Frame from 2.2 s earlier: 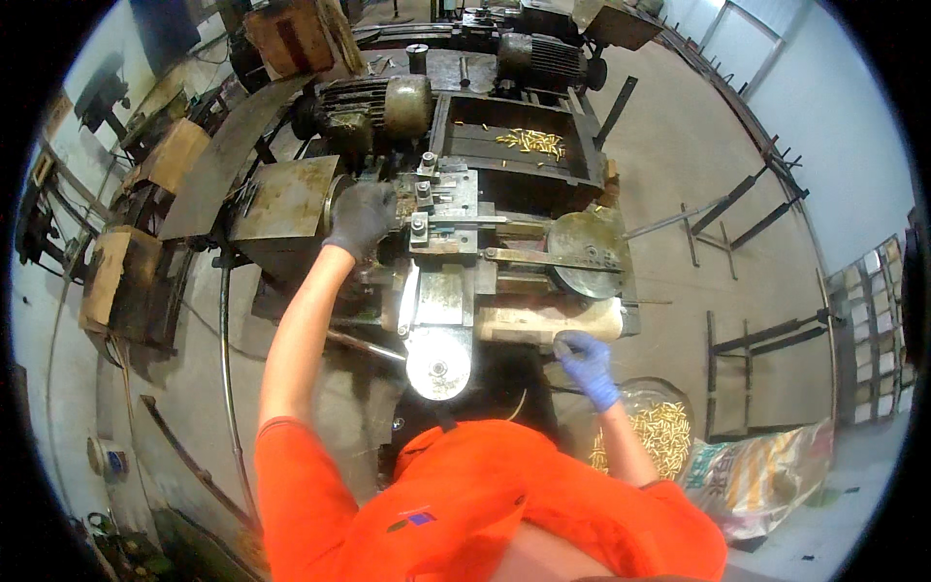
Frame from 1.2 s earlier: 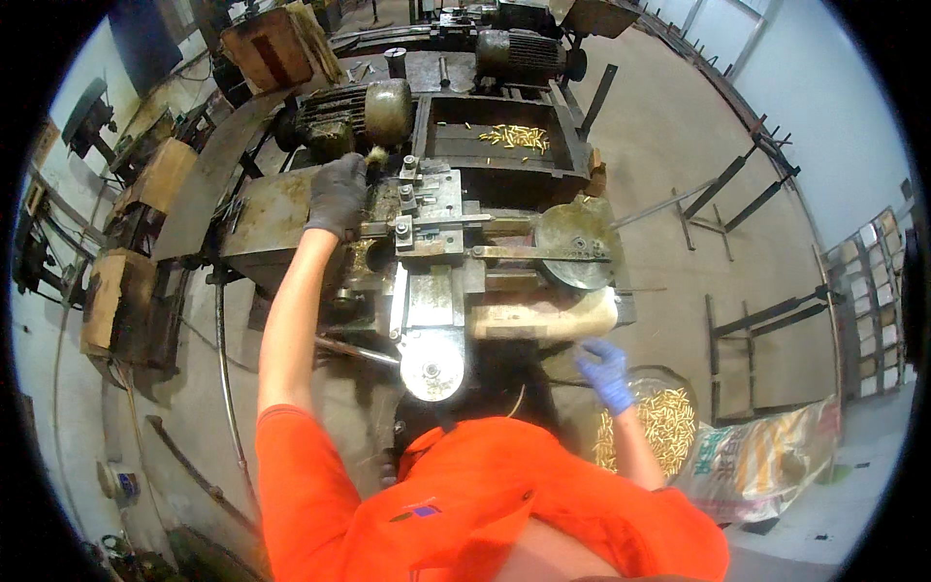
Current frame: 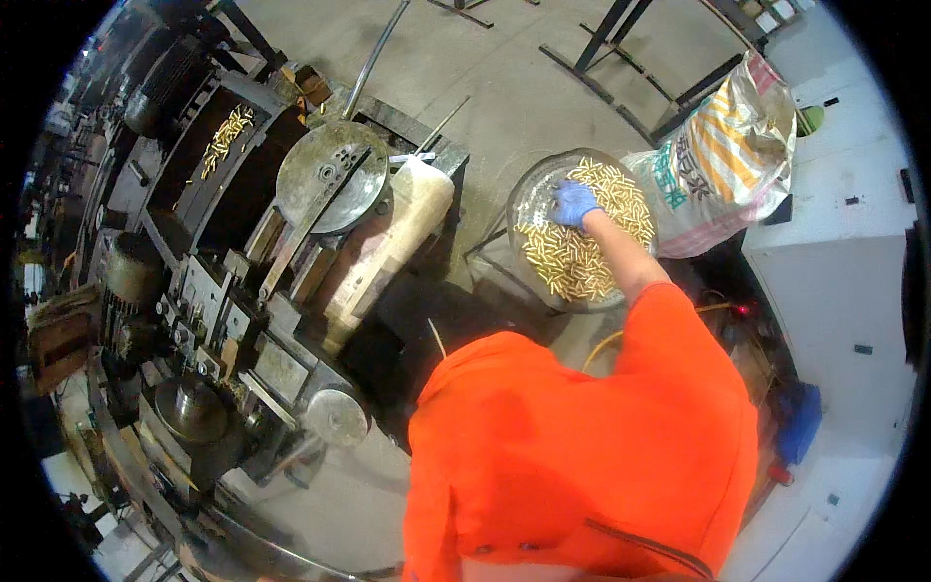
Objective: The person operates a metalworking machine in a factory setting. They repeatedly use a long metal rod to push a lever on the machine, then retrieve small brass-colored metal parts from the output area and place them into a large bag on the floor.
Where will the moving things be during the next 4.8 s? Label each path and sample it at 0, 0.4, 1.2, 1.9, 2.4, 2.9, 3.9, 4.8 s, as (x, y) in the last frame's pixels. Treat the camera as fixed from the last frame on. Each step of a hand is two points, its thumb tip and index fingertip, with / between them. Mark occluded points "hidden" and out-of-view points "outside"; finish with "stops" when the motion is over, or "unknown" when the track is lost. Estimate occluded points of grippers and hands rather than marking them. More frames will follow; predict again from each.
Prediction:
small brass part: hidden hidden (301, 385) (315, 383) (219, 392) (204, 373) hidden (208, 374)
long dark metal rod lever: (269, 541) (269, 541) (269, 541) (269, 541) (269, 541) (290, 546) (293, 560) (298, 576)
left hand: (195, 515)/(187, 511) (210, 524)/(198, 516) (300, 406)/(315, 377) (312, 391)/(323, 383) (298, 561)/(298, 563) (336, 548)/(339, 551) (321, 579)/(316, 579) (289, 481)/(286, 483)
right hand: (551, 212)/(558, 198) (546, 206)/(557, 197) (346, 410)/(314, 391) (341, 411)/(328, 396) (251, 408)/(235, 386) (227, 385)/(213, 365) (219, 403)/(208, 363) (408, 174)/(418, 158)

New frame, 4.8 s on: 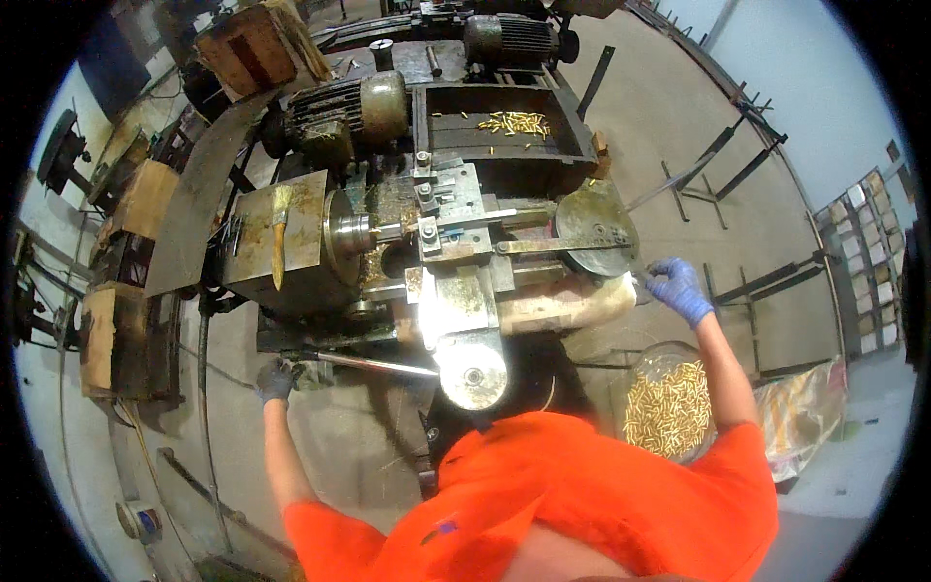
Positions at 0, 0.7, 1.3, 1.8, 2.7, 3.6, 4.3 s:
short chrome lever with round hub: (367, 362) (372, 375) (364, 372) (367, 369) (361, 369) (374, 430) (376, 429)
long steel feed lever on disc: (672, 180) (690, 232) (699, 324) (700, 332) (686, 287) (703, 300) (702, 305)
steel lathe tool carriage: (454, 218) (444, 225) (433, 221) (443, 215) (431, 217) (432, 245) (432, 241)
left hand: (286, 364)/(279, 362) (303, 338)/(302, 341) (284, 325)/(284, 325) (287, 320)/(289, 321) (289, 328)/(289, 332) (306, 440)/(308, 441) (306, 442)/(308, 445)
right hand: (642, 278)/(650, 274) (682, 237)/(685, 233) (725, 356)/(734, 360) (725, 370)/(735, 374) (692, 294)/(699, 283) (733, 315)/(738, 312) (729, 325)/(736, 326)

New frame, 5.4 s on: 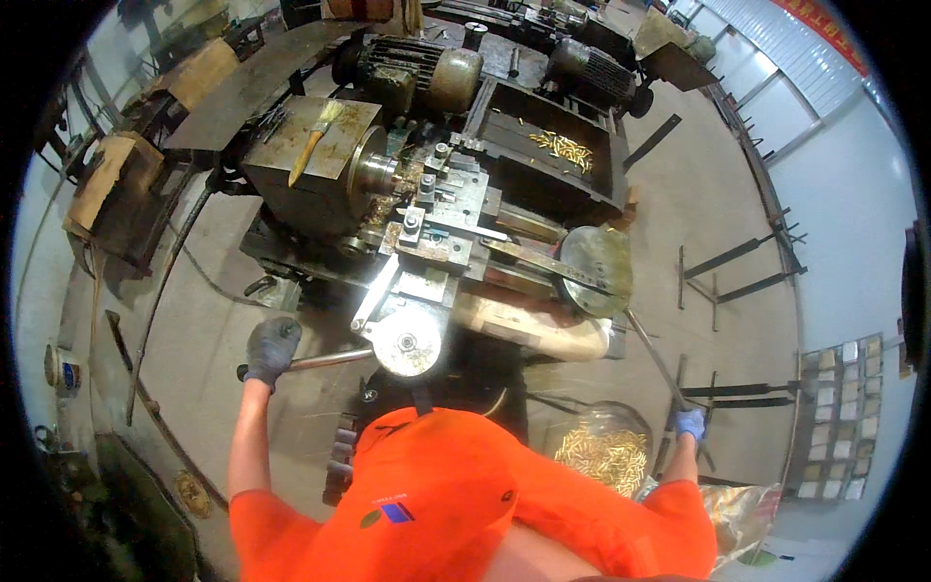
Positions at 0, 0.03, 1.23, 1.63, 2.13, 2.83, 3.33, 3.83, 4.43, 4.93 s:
long steel feed lever on disc: (666, 378) (667, 378) (667, 388) (666, 391) (664, 393) (664, 399) (662, 403) (659, 406) (653, 409) (648, 409)
right hand: (679, 407)/(689, 416) (679, 407)/(689, 416) (677, 420)/(685, 425) (675, 421)/(684, 428) (671, 426)/(679, 431) (666, 430)/(676, 438) (662, 436)/(673, 444) (658, 441)/(670, 448) (650, 447)/(664, 455) (637, 401)/(650, 406)

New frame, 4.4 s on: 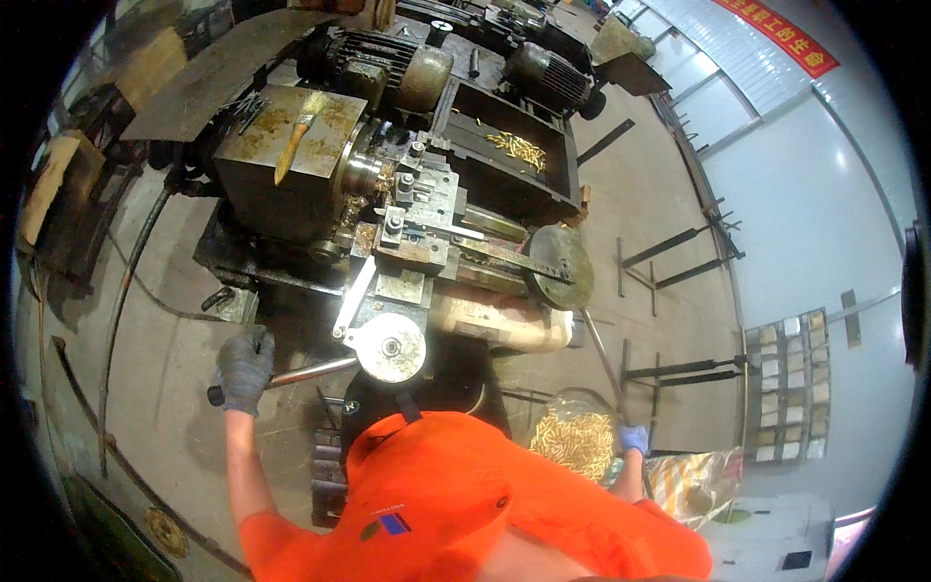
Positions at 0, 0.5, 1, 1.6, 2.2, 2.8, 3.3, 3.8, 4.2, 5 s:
short chrome lever with round hub: (305, 374) (297, 375) (280, 390) (304, 442) (306, 435) (307, 433) (320, 424) stops
long steel feed lever on disc: (615, 390) (613, 390) (621, 301) (633, 291) (634, 312) (632, 318) (627, 346) (624, 356) (618, 350) (623, 366)
steel lathe tool carriage: (426, 215) (419, 218) (409, 216) (395, 237) (395, 234) (398, 234) (368, 232) (372, 225) (376, 225) (380, 231)
long curly brass shaving: (510, 277) (510, 277) (510, 277) (510, 277) (510, 277) (510, 277) (496, 301) (400, 355) (164, 443) hidden
left hand: (268, 339)/(263, 335) (258, 344)/(254, 336) (230, 378)/(232, 379) (276, 458)/(286, 472) (278, 457)/(289, 473) (281, 457)/(290, 474) (378, 434)/(364, 420) (296, 447)/(290, 448) (232, 446)/(230, 457) (237, 437)/(232, 451)
right hand: (619, 425)/(632, 430) (601, 383)/(613, 387) (613, 301)/(620, 300) (611, 280)/(620, 289) (613, 301)/(621, 306) (613, 307)/(620, 312) (607, 326)/(615, 334) (605, 331)/(613, 340) (601, 335)/(610, 344) (631, 381)/(637, 385)

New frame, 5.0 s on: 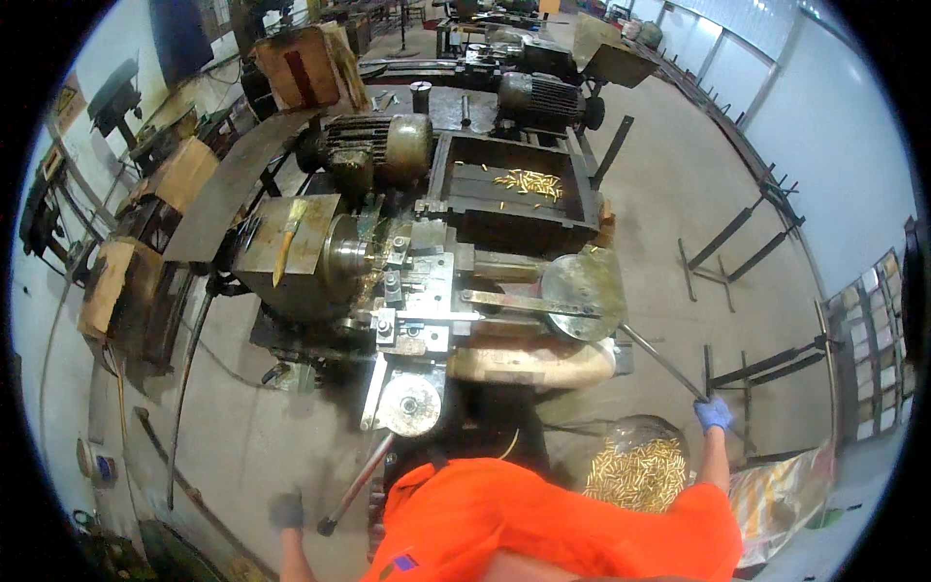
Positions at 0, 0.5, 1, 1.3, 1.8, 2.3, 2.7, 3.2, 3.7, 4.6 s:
short chrome lever with round hub: (361, 477) (376, 457) (379, 455) (381, 454) (383, 453) (385, 454) (384, 456) (384, 456) (378, 462) (347, 448)
long steel feed lever on disc: (689, 387) (688, 386) (689, 391) (689, 391) (688, 394) (687, 401) (684, 404) (684, 414) (665, 413) (665, 283)
steel lathe tool carriage: (422, 291) (429, 290) (431, 288) (432, 287) (434, 285) (434, 287) (433, 289) (435, 291) (429, 292) (440, 285)
left hand: (298, 487)/(295, 499) (370, 468)/(366, 464) (386, 469)/(377, 467) (387, 466)/(377, 463) (389, 463)/(379, 460) (388, 463)/(380, 459) (389, 465)/(381, 467) (389, 465)/(382, 462) (377, 479)/(373, 476) (281, 430)/(289, 446)
right hand: (699, 403)/(707, 406) (708, 411)/(720, 416) (708, 416)/(718, 419) (707, 418)/(717, 421) (704, 423)/(714, 427) (704, 430)/(712, 434) (701, 439)/(710, 440) (697, 445)/(705, 452) (648, 392)/(662, 388) (648, 290)/(655, 287)

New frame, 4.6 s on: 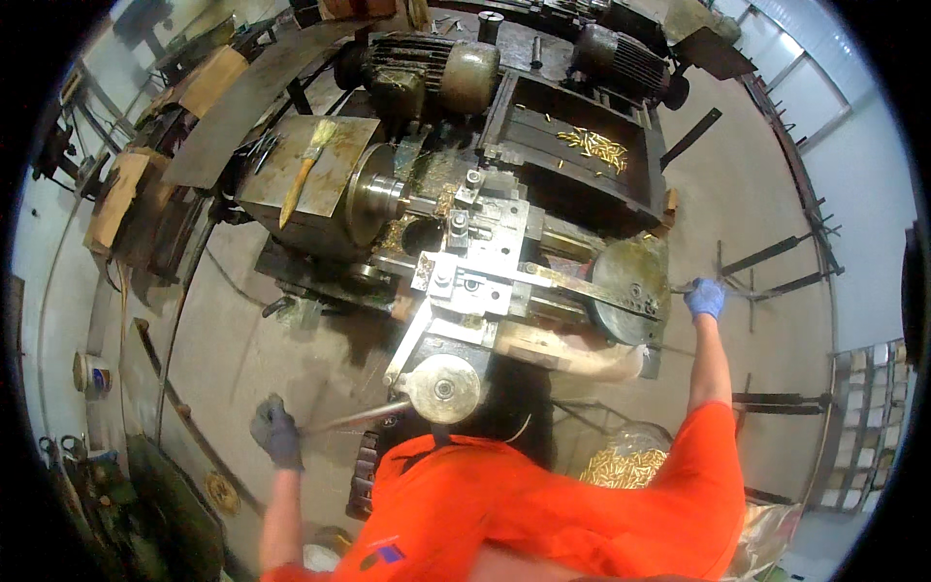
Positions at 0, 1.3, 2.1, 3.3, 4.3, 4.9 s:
short chrome lever with round hub: (349, 420) (337, 336) (358, 338) (350, 332) stops
long steel feed lever on disc: (711, 290) (707, 368) (720, 286) stops
steel lathe tool carriage: (484, 244) (473, 209) (492, 217) stops
left hand: (275, 396)/(284, 415) (284, 258)/(283, 260) (310, 262)/(308, 261) (295, 320)/(288, 314) (197, 328)/(196, 318) (160, 345)/(159, 342)
right hand: (690, 290)/(696, 288) (682, 344)/(690, 338) (542, 276)/(559, 272) (642, 396)/(637, 397) (503, 199)/(508, 181) (505, 175)/(514, 179)

